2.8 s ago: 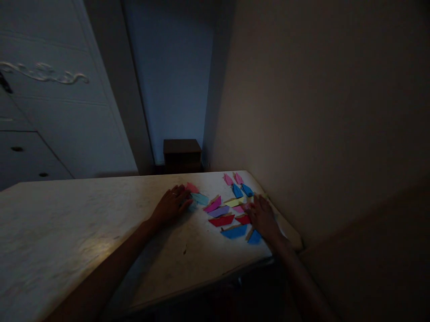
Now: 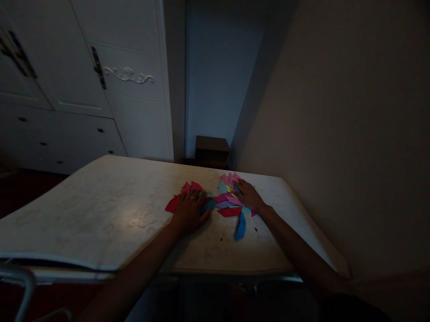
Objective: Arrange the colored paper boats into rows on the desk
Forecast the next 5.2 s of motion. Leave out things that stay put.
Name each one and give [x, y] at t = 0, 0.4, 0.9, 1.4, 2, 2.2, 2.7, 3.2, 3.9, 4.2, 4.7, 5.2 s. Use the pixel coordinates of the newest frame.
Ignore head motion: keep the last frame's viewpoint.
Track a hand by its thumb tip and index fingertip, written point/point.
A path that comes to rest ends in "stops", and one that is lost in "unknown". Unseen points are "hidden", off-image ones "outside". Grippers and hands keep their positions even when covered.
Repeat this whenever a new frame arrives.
yellow paper boat: [230, 189] [217, 189] [223, 195] [224, 196] [225, 200] stops
pale purple paper boat: [225, 205] [213, 207] [210, 208] [210, 208] [210, 208] [210, 208] hidden hidden hidden [198, 221] [200, 221] [146, 189]
red paper boat: [230, 212] [230, 212] [230, 212] [230, 212] [230, 212] [223, 207] hidden hidden hidden hidden hidden [150, 199]
red paper boat: [173, 205] [148, 211] [145, 210] [152, 209] [159, 207] stops
blue paper boat: [209, 205] [188, 201] stops
blue paper boat: [241, 227] [241, 227] [241, 227] [241, 227] [241, 227] [241, 227] [241, 227] [241, 239] [243, 232] stops
deep pink paper boat: [221, 200] [208, 200] stops
magenta paper boat: [254, 213] hidden hidden hidden [243, 210] [243, 211] [244, 212] [242, 210] [242, 210] [243, 214] hidden hidden
mint green paper boat: [246, 210] [233, 211] [235, 206] stops
mint green paper boat: [222, 187] [211, 188] [207, 189] stops
salmon pink paper boat: [239, 203] [223, 201] [222, 202] [224, 204] [224, 204] [224, 204] [233, 208] [224, 208] stops
pink paper boat: [221, 181] [218, 182] [214, 183] stops
pink paper boat: [231, 179] [226, 180] [220, 181] stops
pink paper boat: [236, 178] [233, 179] [229, 180] [225, 181] stops
left hand: [209, 210]/[206, 194] [188, 205]/[182, 191] [182, 198]/[178, 187] [175, 200]/[163, 188] [190, 216]/[185, 196] [214, 230]/[213, 209] [225, 224]/[227, 220] [225, 225]/[225, 216] [213, 225]/[214, 207] [201, 228]/[199, 207] [197, 226]/[203, 214] [152, 190]/[144, 186]
right hand: [233, 190]/[233, 182] [221, 191]/[220, 185] [224, 190]/[220, 187] [225, 188]/[223, 184] [235, 189]/[235, 182] [238, 202]/[237, 189] [245, 222]/[244, 204] [241, 227]/[238, 207] [239, 229]/[237, 210] stops

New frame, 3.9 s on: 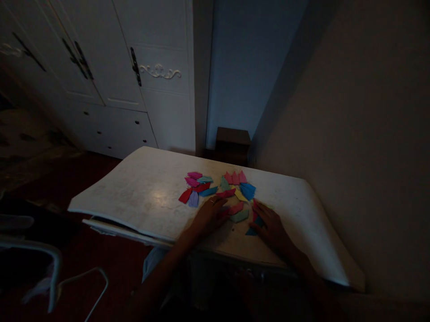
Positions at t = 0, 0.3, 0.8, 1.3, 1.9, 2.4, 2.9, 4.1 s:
pale purple paper boat: hidden [214, 210] [216, 210] [173, 178] stops
red paper boat: [185, 196] [185, 196] [185, 196] [185, 196] [185, 196] hidden hidden [181, 206]
magenta paper boat: [191, 182] [191, 182] [191, 182] [191, 182] [191, 182] [191, 184] [190, 186] [184, 191]
left hand: [228, 216]/[229, 201] [217, 217]/[216, 199] [213, 215]/[220, 206] [178, 180]/[172, 175] [185, 193]/[184, 183] [201, 196]/[196, 179] [196, 203]/[189, 180] [182, 199]/[183, 192]
right hand: [251, 223]/[251, 206] [250, 222]/[251, 206] [250, 222]/[251, 208] [249, 222]/[250, 208] [250, 223]/[251, 208] [255, 215]/[251, 201] [221, 197]/[216, 184] [204, 196]/[198, 188]

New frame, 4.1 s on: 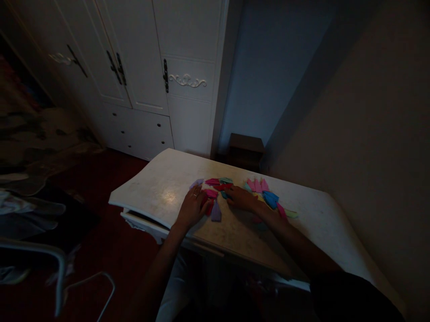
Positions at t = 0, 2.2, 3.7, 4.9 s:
pale purple paper boat: [196, 183] [184, 188] [181, 191] [181, 191]
red paper boat: [209, 207] [204, 205] [201, 208] [195, 193]
magenta paper boat: [210, 193] [203, 187] stops
magenta paper boat: [282, 213] [282, 213] [286, 209] [271, 211]
mint green paper boat: [265, 224] [265, 224] [265, 224] [245, 219]
left hand: [210, 201]/[209, 194] [189, 201]/[188, 191] [205, 209]/[200, 203] [231, 217]/[230, 198]

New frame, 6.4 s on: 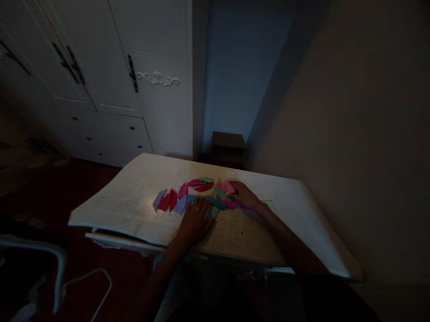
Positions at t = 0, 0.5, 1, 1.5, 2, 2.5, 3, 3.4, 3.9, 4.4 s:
blue paper boat: [218, 204] [218, 204] [218, 204] [218, 204] [218, 204] [218, 204] [216, 204] [215, 203] [213, 203] [196, 199]
bright blue paper boat: hidden hidden hidden [245, 194] [245, 194] [244, 195] [244, 189] [244, 189] [235, 187] [219, 184]
bright blue paper boat: [250, 198] [250, 198] [250, 198] [250, 198] [250, 198] [250, 198] [250, 198] [250, 198] [233, 188] hidden
magenta paper boat: [249, 207] [249, 207] [249, 207] [249, 207] [249, 207] [249, 207] [249, 207] [238, 211] [233, 213] [233, 213]
lime green paper boat: [267, 202] [267, 202] [267, 202] [267, 202] [267, 202] [261, 203] [255, 203] hidden hidden hidden
mint green paper boat: [220, 192] hidden hidden hidden hidden [212, 197] hidden hidden hidden hidden
salmon pink paper boat: hidden hidden hidden [199, 202] [197, 207] [191, 204] [190, 204] [189, 204] hidden hidden
pink paper boat: [222, 186] [216, 188] [210, 189] hidden hidden hidden hidden hidden hidden hidden
pink paper boat: [228, 188] [220, 186] [220, 189] [209, 191] [211, 190] hidden hidden hidden hidden hidden
pink paper boat: [236, 183] [228, 186] [229, 187] hidden hidden hidden hidden hidden hidden hidden
left hand: [212, 218]/[209, 201] [211, 219]/[208, 199] [210, 217]/[207, 198] [194, 210]/[193, 199] [199, 215]/[199, 211] [194, 212]/[193, 206] [222, 208]/[221, 195] [222, 206]/[220, 190] [214, 206]/[207, 189] [203, 204]/[189, 189]
right hand: [227, 195]/[226, 182] [223, 190]/[221, 177] [225, 187]/[224, 179] [209, 194]/[208, 189] [217, 193]/[215, 185] [243, 202]/[242, 191] [255, 206]/[252, 199] [240, 203]/[236, 197] [230, 195]/[231, 184] [201, 197]/[206, 183]

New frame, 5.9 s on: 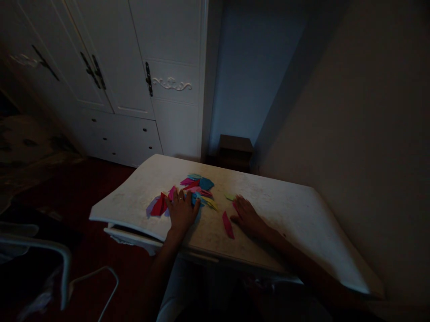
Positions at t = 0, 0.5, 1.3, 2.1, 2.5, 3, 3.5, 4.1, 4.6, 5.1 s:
yellow paper boat: [210, 203] [210, 203] [210, 203] [210, 203] [210, 203] [210, 203] [215, 207] [221, 213] stops
light teal paper boat: [194, 176] [194, 176] hidden hidden hidden hidden hidden [176, 170] [184, 172] [184, 172]
bright blue paper boat: [206, 183] [206, 183] [206, 183] [206, 183] [206, 183] [206, 183] hidden hidden hidden [228, 184]
lime green paper boat: [230, 199] [219, 192] [217, 188] [195, 175] [201, 173] hidden hidden hidden hidden [219, 174]
left hand: [198, 200]/[191, 192] [195, 200]/[190, 192] [193, 202]/[193, 196] [192, 204]/[191, 199] [195, 202]/[187, 195] [198, 202]/[192, 193] [195, 189]/[197, 181] [197, 184]/[187, 174] [188, 192]/[186, 180] [197, 204]/[191, 188]
right hand: [230, 218]/[232, 201] [223, 196]/[220, 189] [219, 189]/[223, 187] [203, 176]/[203, 176] [207, 175]/[207, 175] [194, 167]/[197, 172] [198, 199]/[198, 183] [211, 196]/[213, 182] [210, 182]/[207, 178] [225, 187]/[227, 177]

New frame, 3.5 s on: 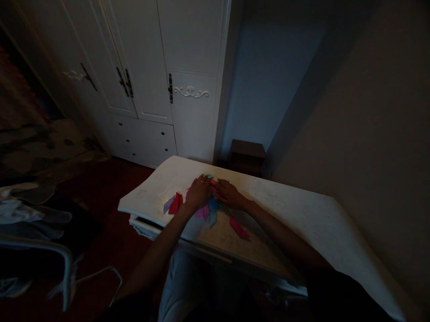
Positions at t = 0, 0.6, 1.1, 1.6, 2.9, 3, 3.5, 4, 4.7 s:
yellow paper boat: [228, 209] [234, 215] [234, 213] [234, 213] [234, 213] [234, 213] [234, 213] [234, 213] [228, 207]
bright blue paper boat: hidden hidden hidden [241, 187] [252, 192] stops
bright blue paper boat: hidden hidden hidden hidden [216, 189] [218, 187] [226, 183] stops
deep pink paper boat: [239, 229] [239, 229] [239, 229] [239, 229] [239, 229] [239, 229] [239, 229] [239, 229] [230, 218]
left hand: [210, 189]/[212, 182] [212, 186]/[202, 175] [203, 192]/[201, 181] [212, 205]/[206, 188] [214, 204]/[214, 195] [216, 204]/[215, 195] [214, 207]/[211, 195] [222, 225]/[222, 209] [206, 216]/[208, 207]
right hand: [213, 199]/[212, 184] [225, 198]/[227, 185] [223, 185]/[221, 180] [238, 190]/[240, 181] [225, 191]/[223, 191] [227, 189]/[225, 188] [229, 191]/[226, 189] [236, 211]/[233, 200] [234, 216]/[228, 213]

